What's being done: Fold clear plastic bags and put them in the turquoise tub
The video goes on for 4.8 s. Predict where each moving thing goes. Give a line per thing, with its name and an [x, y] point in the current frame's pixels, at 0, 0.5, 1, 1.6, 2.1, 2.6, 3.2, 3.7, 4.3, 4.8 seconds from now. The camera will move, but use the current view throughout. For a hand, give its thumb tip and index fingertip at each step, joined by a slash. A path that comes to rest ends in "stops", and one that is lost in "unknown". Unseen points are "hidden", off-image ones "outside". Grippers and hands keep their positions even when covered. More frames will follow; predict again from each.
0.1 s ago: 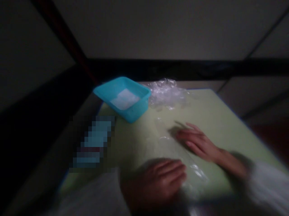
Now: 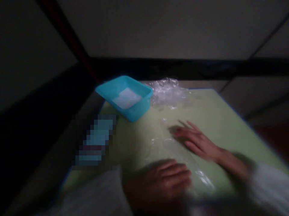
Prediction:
left hand: [184, 197]/[191, 187] [183, 203]/[187, 190] [156, 144]/[157, 127] [155, 133]/[167, 138] [151, 127]/[163, 134] [156, 131]/[166, 145] [154, 136]/[157, 125] [154, 135]/[156, 124] [156, 138]/[158, 124] [154, 130]/[167, 139]
right hand: [184, 145]/[175, 136] [185, 136]/[179, 129] [181, 145]/[176, 125] [190, 141]/[178, 139] [187, 138]/[179, 138] [186, 143]/[179, 146] [180, 135]/[176, 120] [180, 136]/[176, 119] [181, 142]/[174, 122] [185, 137]/[176, 148]

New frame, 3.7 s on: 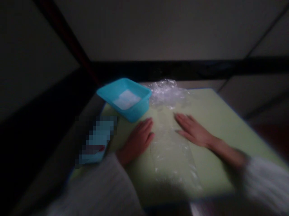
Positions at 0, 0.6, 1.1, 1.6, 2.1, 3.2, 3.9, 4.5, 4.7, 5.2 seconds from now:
clear plastic bag: [172, 150] [172, 150] [172, 150] [172, 149] [170, 146] [171, 134] [170, 129] stops
left hand: [154, 135]/[156, 124] [155, 137]/[157, 124] [153, 129]/[166, 138] [151, 130]/[164, 140] [152, 130]/[164, 140] [159, 137]/[160, 140] [152, 129]/[157, 129] [154, 137]/[148, 122] [156, 141]/[151, 124] [156, 138]/[149, 121]
right hand: [179, 135]/[174, 118] [180, 141]/[173, 122] [183, 136]/[175, 146] [190, 194]/[188, 186] [191, 184]/[191, 188] [184, 142]/[177, 143] [182, 131]/[181, 121] stops

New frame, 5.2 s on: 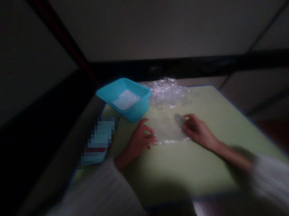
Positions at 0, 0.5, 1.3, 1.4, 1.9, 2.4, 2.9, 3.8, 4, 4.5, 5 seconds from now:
left hand: [157, 137]/[150, 121] [155, 130]/[157, 125] [157, 137]/[156, 126] [156, 137]/[156, 126] [169, 151]/[169, 132] [169, 152]/[170, 133] [157, 143]/[161, 129] [157, 158]/[161, 131] [159, 156]/[161, 138] [159, 152]/[161, 139] [158, 147]/[161, 138]
right hand: [185, 129]/[183, 119] [183, 128]/[180, 123] [180, 131]/[178, 121] [181, 130]/[178, 120] [177, 146]/[173, 123] [178, 145]/[174, 122] [187, 139]/[178, 124] [189, 142]/[179, 130] [189, 143]/[184, 141] [191, 140]/[189, 140] [190, 134]/[186, 133]

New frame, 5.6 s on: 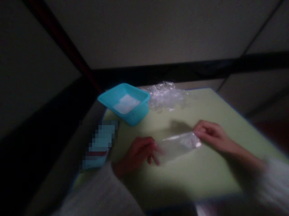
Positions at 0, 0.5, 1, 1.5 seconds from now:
left hand: [157, 145]/[155, 157] [155, 136]/[151, 138] [157, 150]/[155, 131] [149, 132]/[147, 125]
right hand: [195, 133]/[196, 136] [183, 130]/[186, 133] [184, 127]/[189, 130] [190, 142]/[194, 143]

